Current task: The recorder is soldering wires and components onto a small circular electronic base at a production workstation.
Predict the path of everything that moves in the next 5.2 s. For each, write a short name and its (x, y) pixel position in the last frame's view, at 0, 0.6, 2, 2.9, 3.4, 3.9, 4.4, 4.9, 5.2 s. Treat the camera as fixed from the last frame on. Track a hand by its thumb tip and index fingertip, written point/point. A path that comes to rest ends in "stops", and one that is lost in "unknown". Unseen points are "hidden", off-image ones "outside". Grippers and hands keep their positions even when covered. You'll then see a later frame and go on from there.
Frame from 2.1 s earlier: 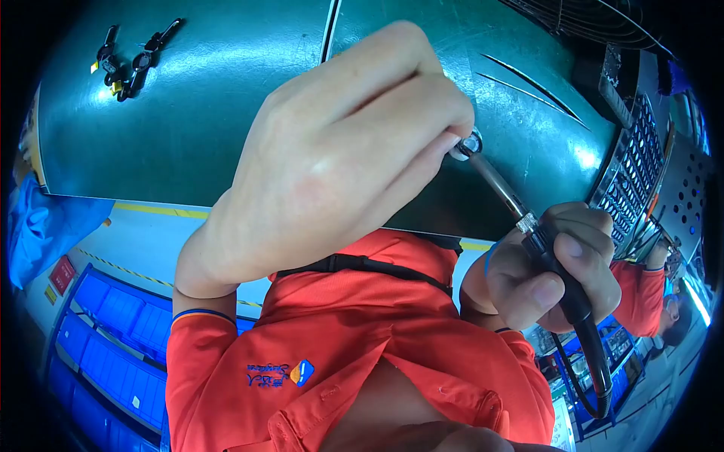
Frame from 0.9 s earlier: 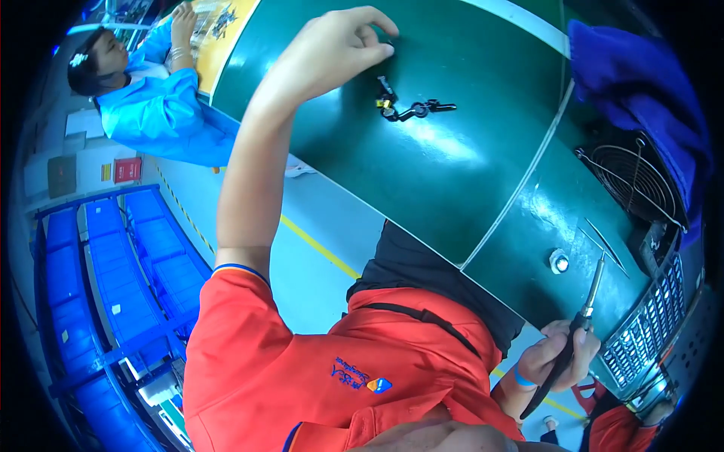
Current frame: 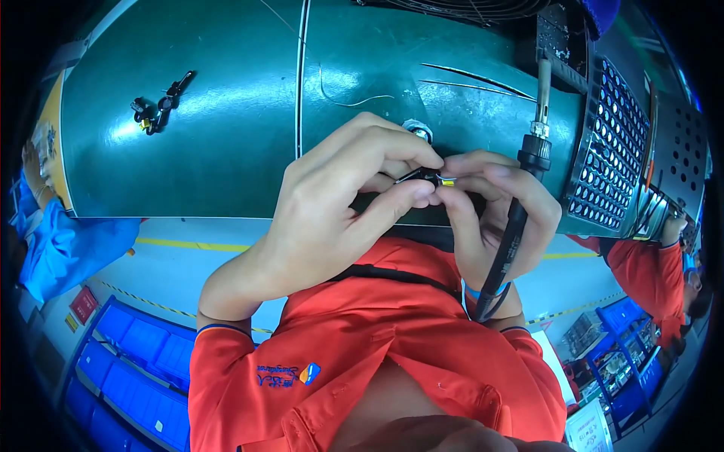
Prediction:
soldering iron: (533, 158) (521, 159) (493, 223) (501, 240) (503, 241) (483, 226) (488, 232) (496, 245) (536, 249)
black earbud with yellow tab: (427, 176) (428, 190) (406, 130) stops
left hand: (414, 187)/(430, 159) (414, 185)/(428, 159) (386, 136)/(397, 109) (392, 136)/(405, 111) (392, 135)/(406, 110) (387, 136)/(404, 113) (389, 137)/(410, 114) (386, 137)/(408, 113) (401, 137)/(436, 105)
right hand: (440, 190)/(491, 165) (436, 195)/(484, 173) (492, 274)/(527, 224) (498, 290)/(526, 241) (506, 287)/(534, 247) (479, 273)/(509, 225) (484, 275)/(514, 231) (492, 298)/(521, 250) (536, 317)/(567, 260)

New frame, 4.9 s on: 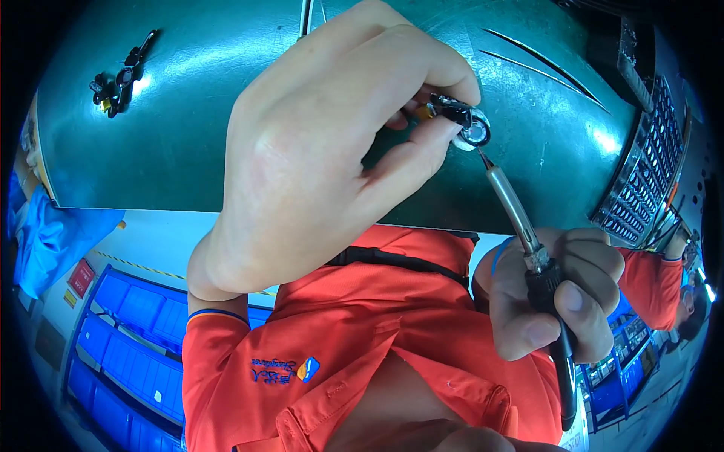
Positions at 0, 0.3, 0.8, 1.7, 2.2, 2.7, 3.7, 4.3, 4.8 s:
soldering iron: (544, 282) (583, 293) (665, 229) (610, 210) (588, 176) (528, 206) (645, 233) (555, 261) (551, 254)
black earbud with yellow tab: (450, 110) (453, 110) (364, 164) hidden hidden hidden hidden hidden hidden
black stem earbud: hidden hidden hidden hidden hidden hidden (446, 113) (447, 134) (446, 133)
left hand: (423, 118)/(463, 93) (445, 122)/(506, 91) (407, 158)/(435, 144) unknown
right hand: (529, 344)/(570, 296) (566, 366)/(611, 314) (652, 207)/(668, 211) (558, 187)/(584, 197) (520, 169)/(547, 178) (479, 185)/(496, 204) (602, 268)/(648, 216) (546, 312)/(587, 257) (545, 296)/(576, 240)

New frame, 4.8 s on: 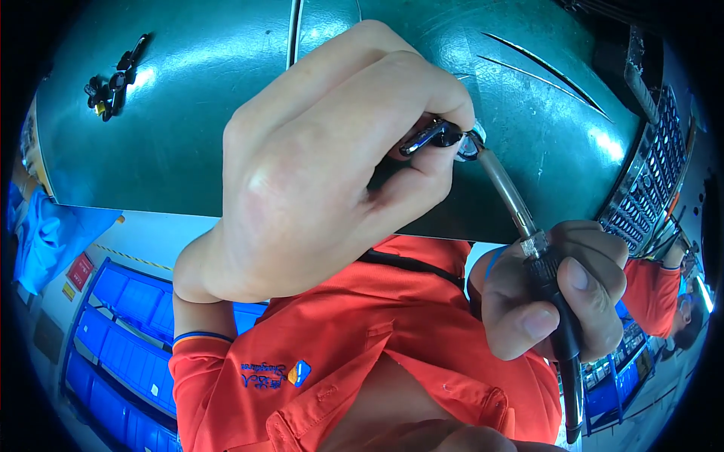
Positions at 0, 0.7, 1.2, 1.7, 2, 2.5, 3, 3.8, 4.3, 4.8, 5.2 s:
soldering iron: (543, 269) (573, 279) (547, 269) (553, 284) (557, 279) (559, 265) (555, 260) (584, 280) (660, 236) (637, 247) (604, 199)
black stem earbud: (436, 136) (433, 123) (425, 130) (432, 128) (437, 131) (442, 123) (437, 121) (443, 126) (413, 190) (52, 114) hidden
left hand: (417, 130)/(451, 109) (419, 121)/(444, 87) (417, 129)/(447, 100) (427, 127)/(458, 103) (426, 130)/(461, 104) (435, 131)/(467, 107) (422, 132)/(462, 109) (404, 133)/(431, 107) (412, 161)/(444, 161) (58, 100)/(51, 99) unknown
right hand: (534, 313)/(571, 255) (563, 336)/(610, 285) (539, 313)/(585, 279) (541, 329)/(588, 291) (545, 329)/(598, 287) (557, 321)/(601, 261) (553, 316)/(595, 258) (582, 339)/(626, 298) (633, 200)/(663, 205) (622, 186)/(648, 188) (550, 152)/(592, 154)

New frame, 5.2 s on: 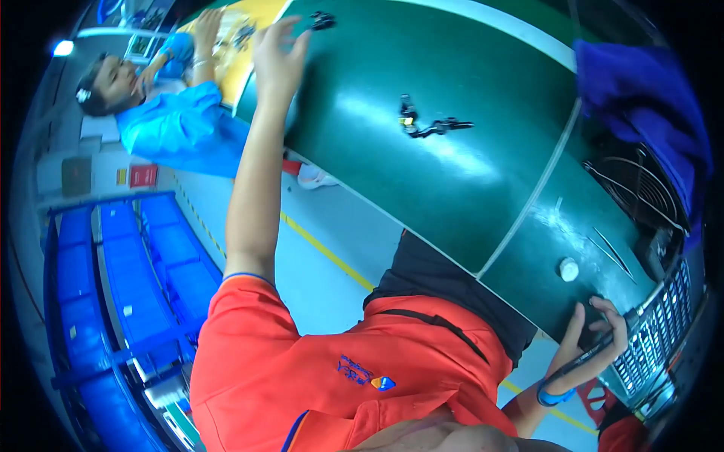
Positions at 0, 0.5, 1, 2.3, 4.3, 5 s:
soldering iron: (611, 337) (616, 332) (593, 304) (582, 339) (587, 333) (588, 346)
black stem earbud: hidden hidden (519, 257) (544, 254) (552, 249) (551, 250)
left hand: (313, 35)/(305, 22) outside (521, 260)/(536, 248) (548, 254)/(563, 244) (545, 254)/(562, 244) (541, 251)/(558, 241)
right hand: (589, 307)/(610, 308) (583, 309)/(606, 317) (551, 283)/(569, 287) (576, 368)/(601, 339) (586, 355)/(606, 328) (587, 373)/(608, 348)

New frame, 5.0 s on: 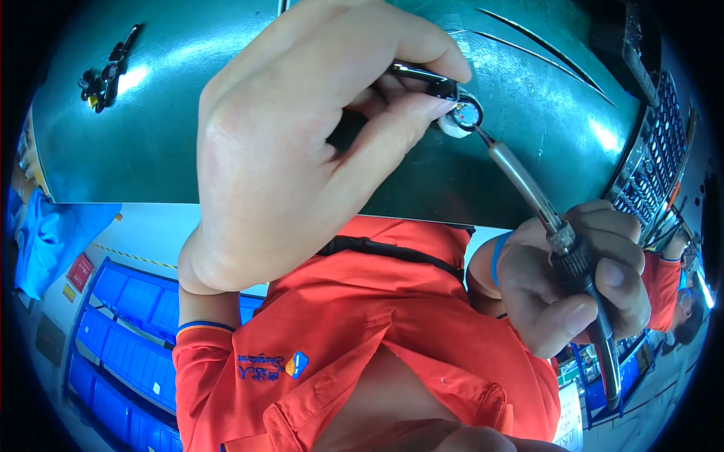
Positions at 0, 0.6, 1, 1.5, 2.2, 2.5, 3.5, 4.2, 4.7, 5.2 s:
soldering iron: (571, 263) (674, 203) (656, 245) (591, 163) (563, 189) (586, 182) (576, 193) (542, 262) (535, 250) (527, 250)
black stem earbud: (431, 81) (401, 133) (291, 39) hidden hidden hidden hidden hidden hidden hidden
black stem earbud: hidden hidden hidden hidden hidden hidden (412, 104) (419, 122) (420, 122) (421, 116)
small round speaker driver: (466, 113) (427, 132) hidden hidden hidden hidden hidden hidden hidden hidden
left hand: (402, 94)/(427, 62) (405, 141)/(442, 123) (278, 47)/(270, 22) unknown
right hand: (578, 322)/(614, 271) (652, 171)/(677, 171) (657, 200)/(677, 204) (521, 150)/(559, 151) (511, 169)/(538, 185) (502, 161)/(543, 177) (487, 194)/(560, 183) (540, 315)/(575, 253) (532, 303)/(567, 245) (521, 299)/(558, 245)

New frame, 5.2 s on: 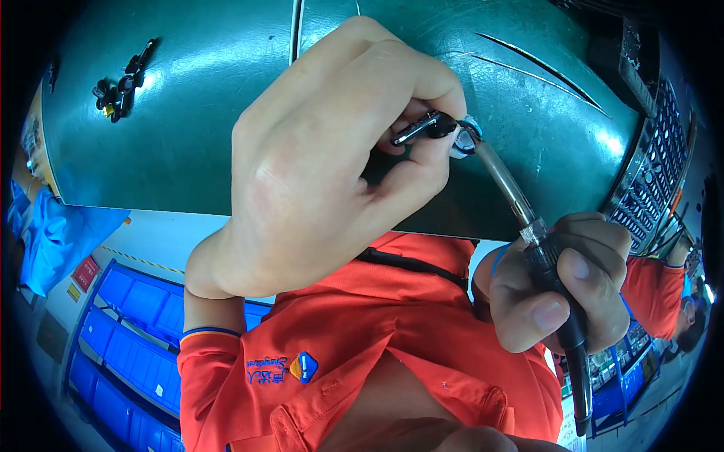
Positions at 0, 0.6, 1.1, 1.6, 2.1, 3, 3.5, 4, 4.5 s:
soldering iron: (542, 255) (578, 259) (564, 245) (564, 240) (593, 265) (641, 267) (575, 213) (597, 225) (567, 221)
black stem earbud: (434, 119) (435, 113) (432, 108) (433, 114) (416, 117) (69, 121) hidden hidden hidden
small round speaker driver: hidden hidden hidden hidden hidden hidden hidden (501, 194) (475, 166)
right hand: (536, 307)/(573, 250) (588, 312)/(617, 255) (576, 300)/(599, 247) (577, 295)/(598, 246) (608, 327)/(635, 272) (639, 216)/(657, 224) (517, 196)/(542, 202) (499, 194)/(536, 217) (470, 212)/(515, 227)

